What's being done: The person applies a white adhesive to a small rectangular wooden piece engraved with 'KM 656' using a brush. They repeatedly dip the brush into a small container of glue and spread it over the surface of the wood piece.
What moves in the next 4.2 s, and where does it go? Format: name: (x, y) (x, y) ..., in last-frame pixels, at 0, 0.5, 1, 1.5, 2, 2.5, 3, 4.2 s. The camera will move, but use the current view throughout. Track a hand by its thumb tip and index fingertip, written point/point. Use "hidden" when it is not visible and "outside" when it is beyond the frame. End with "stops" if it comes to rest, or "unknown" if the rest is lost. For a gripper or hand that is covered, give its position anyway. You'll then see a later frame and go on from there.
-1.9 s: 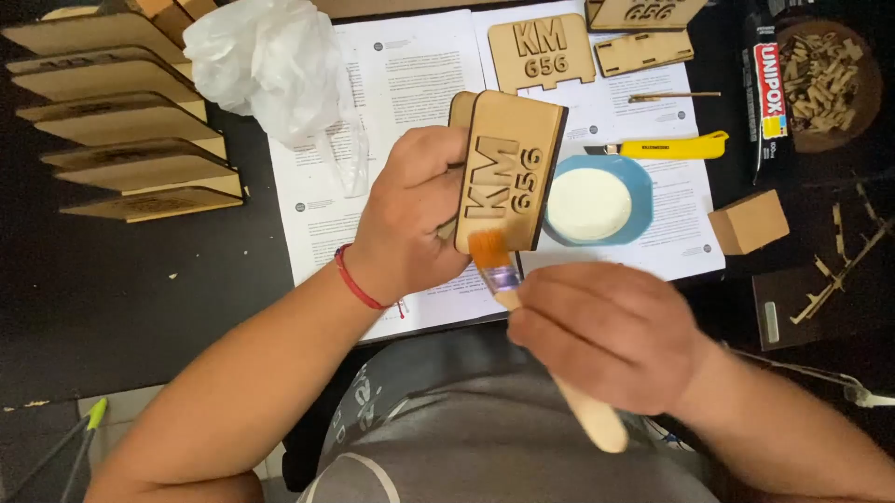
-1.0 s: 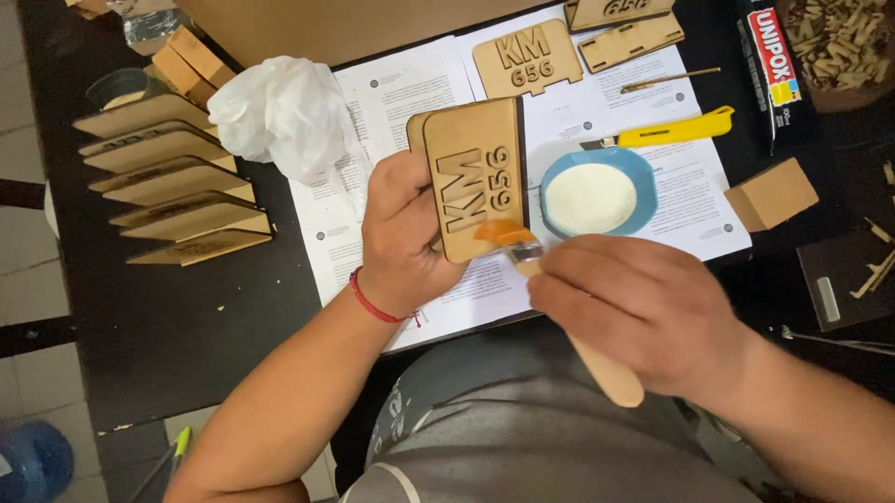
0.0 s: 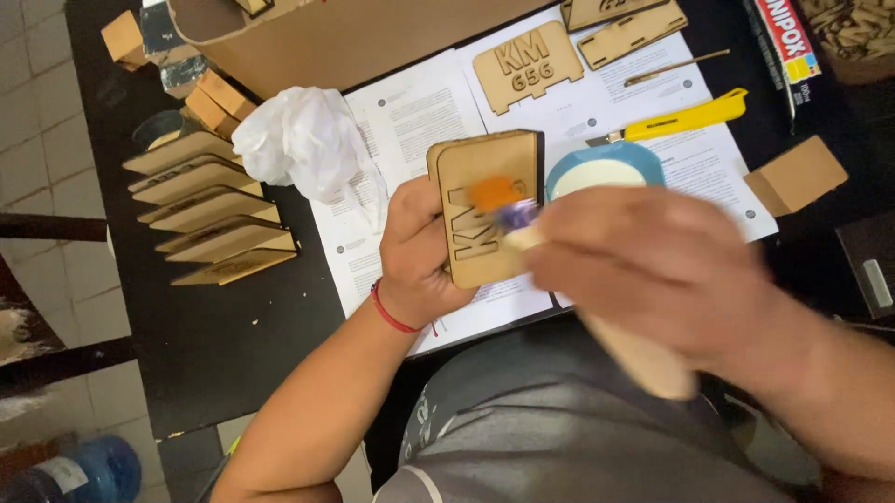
wooden KM 656 holder: (487, 207) (496, 221) (505, 227) (499, 221) (508, 221) (502, 222) (497, 220) (513, 230)
flat brush with wooden handle: (579, 291) (606, 208) (592, 247) (591, 279) (592, 276) (570, 272) (627, 248) (631, 315)
left hand: (505, 241)/(494, 221) (503, 251)/(500, 232) (514, 261)/(502, 241) (504, 251)/(505, 230) (508, 245)/(513, 234) (509, 248)/(506, 224) (515, 256)/(506, 222) (520, 272)/(512, 240)
right hand: (540, 273)/(535, 266) (543, 196)/(544, 171) (540, 244)/(534, 231) (561, 277)/(551, 259) (579, 277)/(558, 263) (555, 253)/(541, 245) (569, 246)/(570, 242) (615, 307)/(575, 299)

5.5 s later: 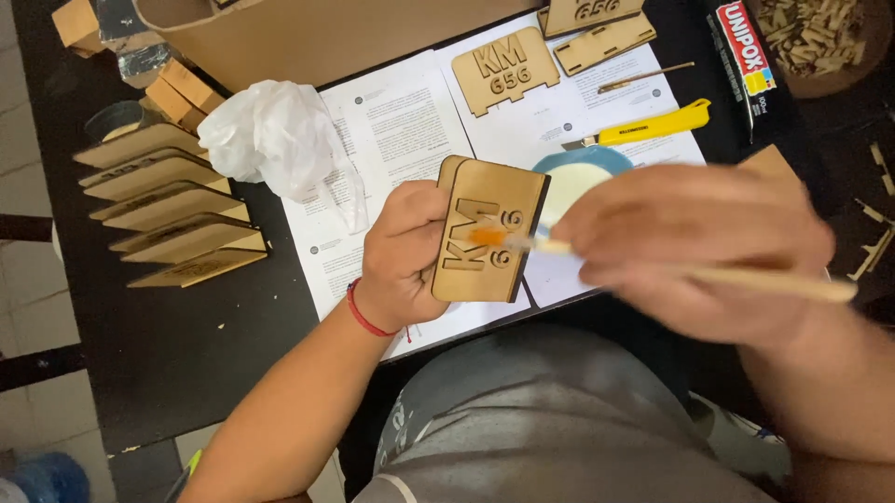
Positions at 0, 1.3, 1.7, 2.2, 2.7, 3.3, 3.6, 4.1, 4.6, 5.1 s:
wooden KM 656 holder: (488, 229) (471, 209) (482, 210) (479, 216) (484, 224) (483, 223) (483, 220) (480, 218) (478, 212) (483, 210)
flat brush with wooden handle: (657, 265) (632, 168) (735, 143) (584, 232) (567, 245) (593, 215) (560, 260) (562, 314) (585, 256) (633, 235)
left hand: (480, 253)/(485, 239) (461, 220)/(471, 214) (474, 226)/(477, 218) (470, 229)/(479, 224) (467, 231)/(481, 233) (472, 236)/(476, 231) (466, 234)/(475, 230) (481, 256)/(463, 239) (483, 243)/(482, 216) (493, 239)/(469, 226)
right hand: (589, 259)/(583, 265) (611, 174)/(612, 173) (686, 137)/(688, 133) (540, 229)/(539, 222) (537, 248)/(533, 240) (554, 222)/(547, 214) (520, 269)/(513, 237) (528, 318)/(522, 293) (559, 256)/(543, 238) (594, 224)/(596, 210)

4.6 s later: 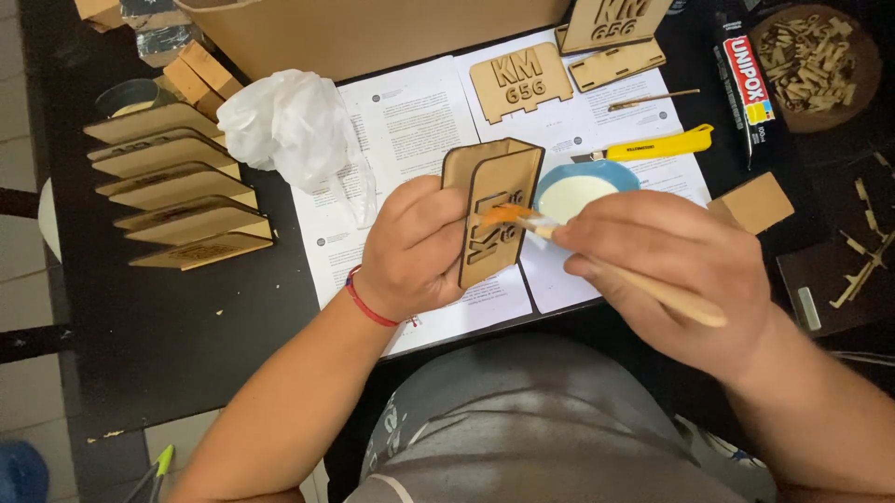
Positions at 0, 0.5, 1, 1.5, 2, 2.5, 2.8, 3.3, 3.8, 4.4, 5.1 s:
wooden KM 656 holder: (495, 211) (499, 210) (497, 189) (511, 167) (519, 158) (501, 168) (499, 170) (509, 180) (515, 189) (503, 182) (507, 191)
flat brush with wooden handle: (600, 258) (647, 242) (651, 260) (706, 235) (626, 229) (651, 236) (592, 256) (609, 264) (600, 286) (622, 274) (628, 293)
left hand: (498, 241)/(498, 216) (508, 239)/(484, 225) (507, 241)/(491, 208) (540, 243)/(492, 197) (544, 244)/(510, 179) (522, 245)/(494, 176) (522, 246)/(486, 184) (527, 255)/(485, 198) (529, 261)/(498, 205) (519, 260)/(498, 194) (521, 274)/(497, 202)
right hand: (575, 257)/(561, 238) (610, 229)/(612, 215) (614, 241)/(614, 235) (683, 223)/(670, 199) (597, 215)/(592, 201) (608, 248)/(597, 218) (560, 269)/(551, 242) (562, 275)/(544, 243) (583, 296)/(544, 262) (597, 284)/(580, 260) (607, 297)/(576, 274)

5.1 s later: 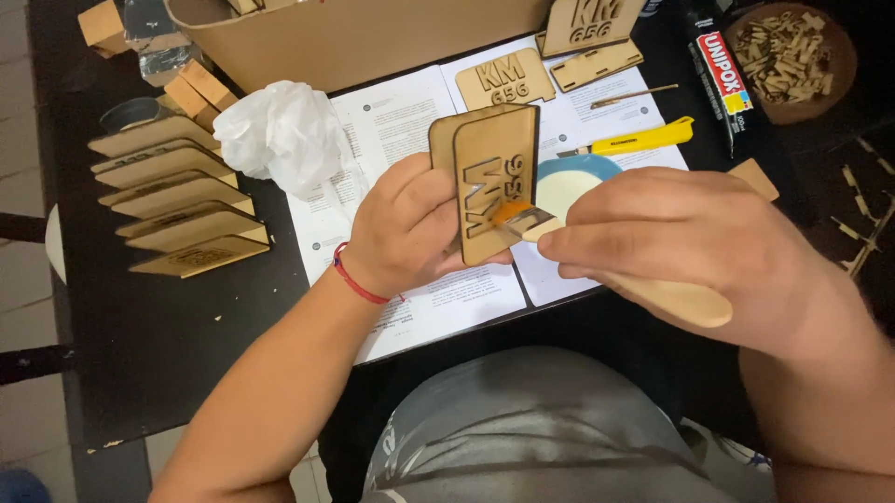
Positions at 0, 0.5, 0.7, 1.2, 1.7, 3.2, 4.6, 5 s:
flat brush with wooden handle: (606, 265) (595, 255) (648, 256) (606, 254) (629, 194) (602, 260) (623, 289) (588, 274)
left hand: (508, 262)/(482, 195) (509, 260)/(472, 196) (509, 265)/(485, 197) (514, 251)/(467, 213) (515, 227)/(476, 198) (523, 217)/(468, 217) (500, 209)/(465, 217) (516, 228)/(469, 215)
right hand: (586, 271)/(555, 252) (598, 266)/(560, 247) (604, 263)/(587, 235) (560, 259)/(550, 231) (573, 200)/(563, 194) (562, 253)/(558, 232) (582, 286)/(575, 269) (561, 263)/(552, 245)

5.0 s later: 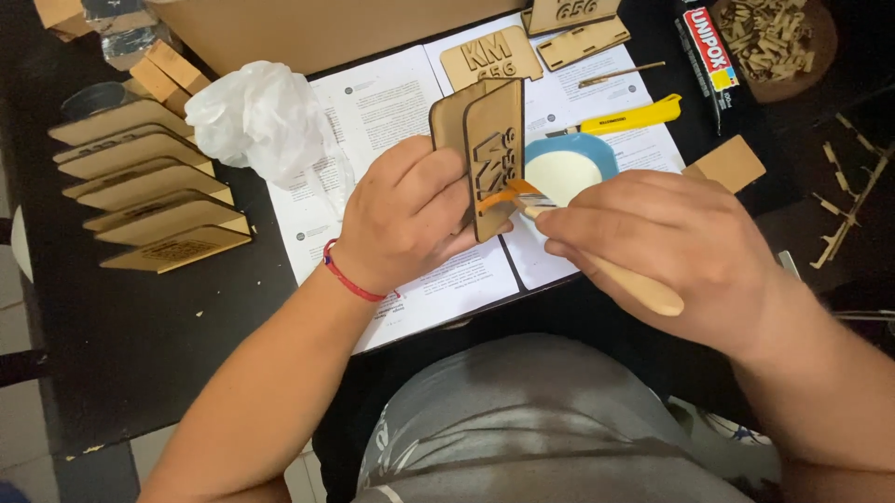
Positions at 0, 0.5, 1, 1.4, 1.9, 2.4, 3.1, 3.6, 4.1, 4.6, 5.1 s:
wooden KM 656 holder: (487, 158) (488, 158) (493, 163) (491, 162) (486, 165) stops
flat brush with wooden handle: (585, 251) (600, 256) (599, 273) (593, 261) (624, 243) (624, 254) (604, 279) (661, 250) (674, 257) (683, 151) (680, 225)
left hand: (508, 208)/(459, 197) (516, 215)/(463, 194) (512, 212)/(461, 198) (509, 214)/(470, 192) (516, 239)/(482, 184) (517, 240)/(484, 186) (514, 250)/(469, 207) (515, 250)/(487, 194) (510, 255)/(480, 194) (507, 263)/(491, 220) (507, 256)/(484, 218)
right hand: (556, 241)/(548, 223) (564, 244)/(561, 224) (545, 260)/(545, 244) (564, 260)/(555, 240) (587, 240)/(576, 223) (585, 248)/(569, 228) (551, 280)/(550, 251) (601, 251)/(594, 219) (611, 271)/(599, 243) (630, 117)/(629, 117) (630, 196)/(624, 203)

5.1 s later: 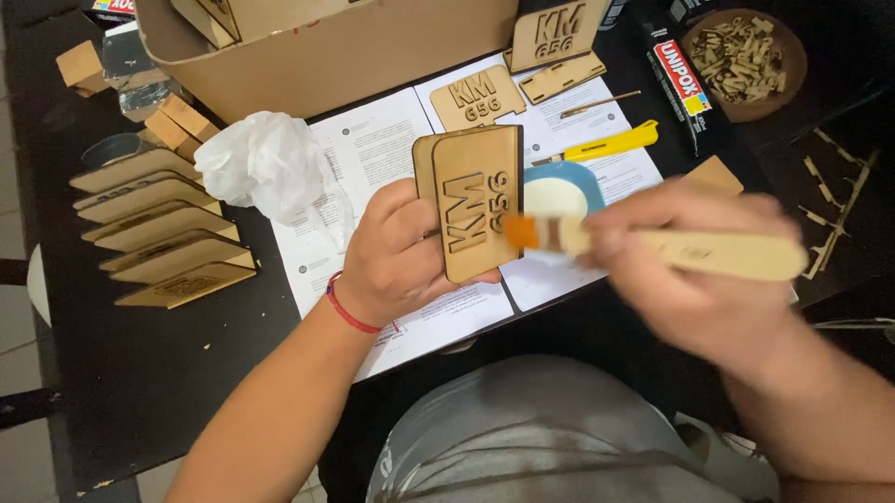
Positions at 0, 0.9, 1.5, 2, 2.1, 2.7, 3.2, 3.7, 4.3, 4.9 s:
wooden KM 656 holder: (475, 201) (474, 208) (479, 212) (474, 208) (473, 208) (474, 208) (481, 220) (488, 221) (474, 217) (464, 276)
flat brush with wooden handle: (650, 246) (637, 184) (652, 137) (627, 228) (617, 235) (641, 185) (639, 163) (639, 190) (644, 180) (606, 139)
left hand: (495, 280)/(472, 245) (495, 283)/(474, 244) (498, 287)/(475, 251) (495, 282)/(475, 245) (496, 285)/(478, 247) (493, 288)/(477, 247) (497, 295)/(476, 251) (499, 299)/(494, 254) (453, 288)/(453, 260) (367, 282)/(410, 297)
right hand: (603, 221)/(598, 227) (588, 174)/(587, 184) (600, 132)/(601, 147) (573, 201)/(579, 201) (566, 215)/(570, 218) (577, 171)/(587, 196) (567, 144)/(578, 175) (574, 219)/(575, 194) (595, 196)/(584, 167) (548, 162)/(530, 168)

